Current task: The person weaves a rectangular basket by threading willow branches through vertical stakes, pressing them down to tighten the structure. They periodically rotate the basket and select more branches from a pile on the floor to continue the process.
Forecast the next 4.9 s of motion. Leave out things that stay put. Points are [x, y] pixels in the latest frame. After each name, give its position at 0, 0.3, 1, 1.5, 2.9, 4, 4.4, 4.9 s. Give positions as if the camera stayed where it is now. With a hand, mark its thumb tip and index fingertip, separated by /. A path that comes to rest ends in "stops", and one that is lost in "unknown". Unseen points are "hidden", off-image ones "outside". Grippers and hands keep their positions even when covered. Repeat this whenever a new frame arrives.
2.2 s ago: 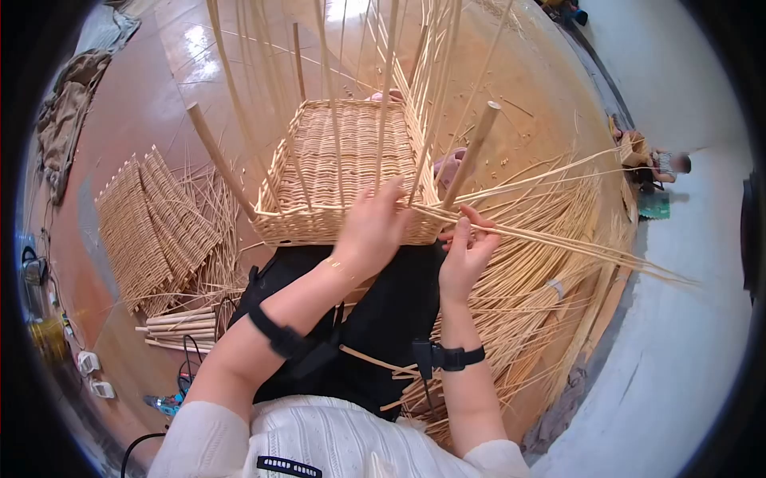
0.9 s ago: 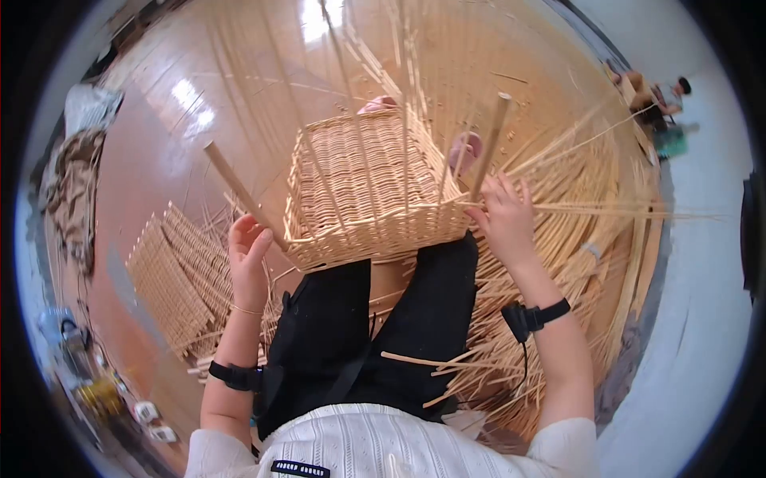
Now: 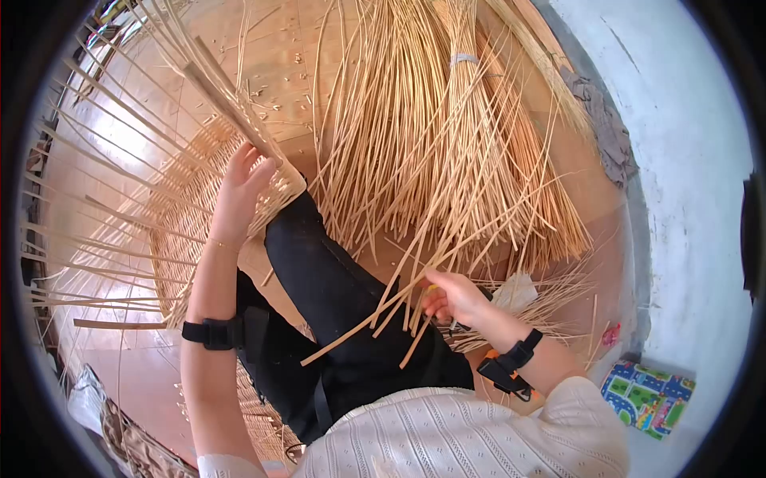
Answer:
rectangular wicker basket: [213, 215] [224, 212] [219, 201] [222, 199] [216, 182] [241, 181] [244, 186] [244, 186]
long willow branch: [461, 245] [426, 235] [200, 234] [211, 202] [362, 211] [443, 191] [339, 181] [259, 278]
long willow branch: hidden hidden hidden hidden hidden hidden [368, 172] [267, 215]
bunch of willow weaving strands: [215, 78] [205, 104] [127, 152] [140, 128] hidden [210, 88] [217, 88] [217, 88]
left hand: [266, 156]/[261, 146] [222, 267]/[228, 266] [177, 319]/[172, 311] [176, 311]/[170, 305] [232, 298]/[217, 295] [203, 295]/[194, 288] [266, 304]/[279, 291] [289, 339]/[299, 346]
right hand: [428, 268]/[424, 288] [415, 280]/[416, 293] [222, 227]/[228, 220] [241, 201]/[244, 194] [350, 239]/[350, 243] [420, 193]/[436, 192] [343, 190]/[342, 190] [274, 196]/[265, 206]

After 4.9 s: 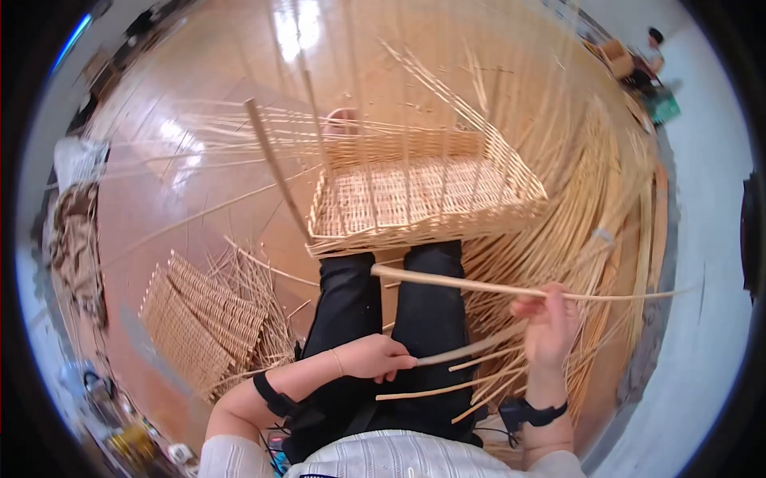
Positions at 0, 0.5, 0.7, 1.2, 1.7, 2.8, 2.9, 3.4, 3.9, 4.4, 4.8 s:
rectangular wicker basket: [419, 197] [418, 188] [413, 189] [411, 189] [406, 189] [390, 193] [390, 191] [400, 186] [394, 180] stops
long willow branch: [515, 331] [493, 339] stops
long willow branch: [539, 293] [468, 236] [461, 238] [419, 181] [504, 215] [407, 145] [459, 179] [520, 269] [514, 228] [515, 230] [534, 247]
left hand: [415, 362]/[405, 369] [331, 238]/[330, 225] [377, 229]/[364, 222] [378, 222]/[361, 231] [375, 222]/[351, 233] [390, 210]/[380, 223] [391, 215]/[379, 222] [411, 195]/[379, 204] [446, 223]/[423, 220] [440, 214]/[419, 215] [500, 232]/[493, 219]
right hand: [558, 290]/[543, 288] [463, 230]/[450, 229] [459, 235]/[449, 232] [400, 172]/[399, 139] [493, 214]/[488, 206] [398, 105]/[416, 63] [480, 155]/[498, 127] [485, 262]/[478, 249] [526, 232]/[532, 224] [550, 226]/[564, 214] [541, 241]/[527, 236]

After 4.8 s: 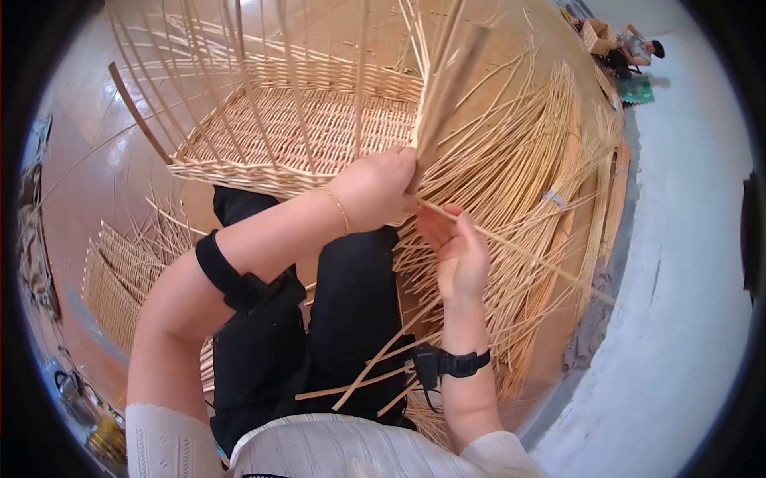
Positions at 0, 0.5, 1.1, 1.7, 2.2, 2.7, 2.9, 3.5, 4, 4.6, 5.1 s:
rectangular wicker basket: [311, 129] [305, 121] [309, 159] [274, 166] [268, 163] [255, 163] [260, 163] [260, 165] [255, 162] [277, 173] [297, 173]
long willow branch: [461, 221] [422, 159] [438, 206] [376, 198] [396, 222] [380, 194] [337, 175] [430, 235] [439, 212] [515, 210] hidden
bunch of willow weaving strands: hidden hidden [513, 175] [483, 177] [510, 202] [527, 200] [537, 199] [546, 205] [534, 198] [567, 199] [528, 119]
left hand: [415, 199]/[406, 181] [392, 208]/[382, 186] [250, 253]/[241, 248] [213, 246]/[199, 247] [257, 239]/[246, 241] [235, 229]/[229, 239] [237, 227]/[231, 242] [290, 221]/[284, 216] [292, 201]/[285, 209] [158, 264]/[152, 256] [237, 276]/[241, 270]
right hand: [472, 213]/[453, 204] [415, 158]/[404, 174] [354, 227]/[369, 209] [356, 210]/[385, 169] [355, 229]/[368, 214] [311, 220]/[347, 163] [273, 213]/[302, 151] [393, 227]/[405, 214] [414, 202]/[437, 169] [491, 205]/[476, 196] [486, 336]/[484, 327]

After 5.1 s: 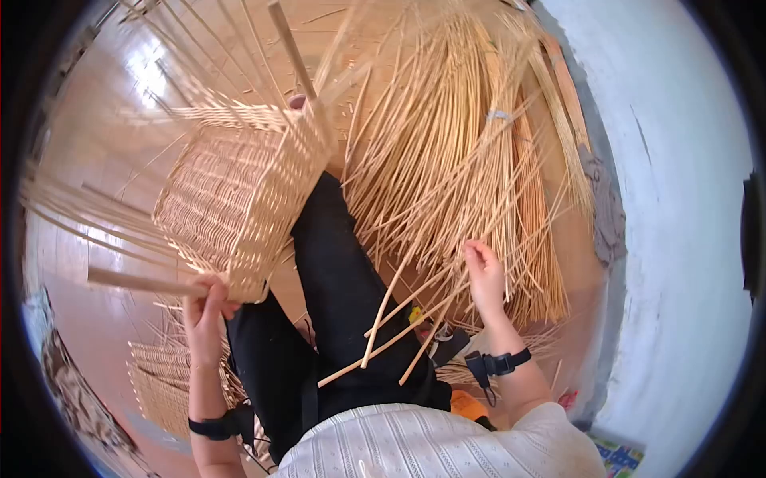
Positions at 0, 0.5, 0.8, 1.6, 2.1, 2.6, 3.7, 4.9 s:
rectangular wicker basket: [239, 197] [255, 146] [255, 146] [240, 157] [238, 163] [245, 158] [251, 159] [253, 162]
long willow branch: hidden [466, 262] [458, 279] [270, 203] [242, 197] [253, 192] [261, 176] [295, 163]
bunch of willow weaving strands: [370, 48] [300, 27] hidden hidden hidden hidden hidden hidden
left hand: [215, 285]/[217, 281] [259, 224]/[261, 215] [245, 297]/[250, 298] [162, 267]/[159, 261] [162, 262]/[157, 254] [188, 238]/[177, 232] [188, 224]/[175, 237] [230, 203]/[211, 206]
right hand: [469, 248]/[467, 244] [434, 281]/[426, 281] [432, 291]/[427, 303] [263, 194]/[253, 207] [211, 216]/[210, 223] [218, 219]/[213, 214] [264, 170]/[256, 175] [290, 166]/[300, 151]

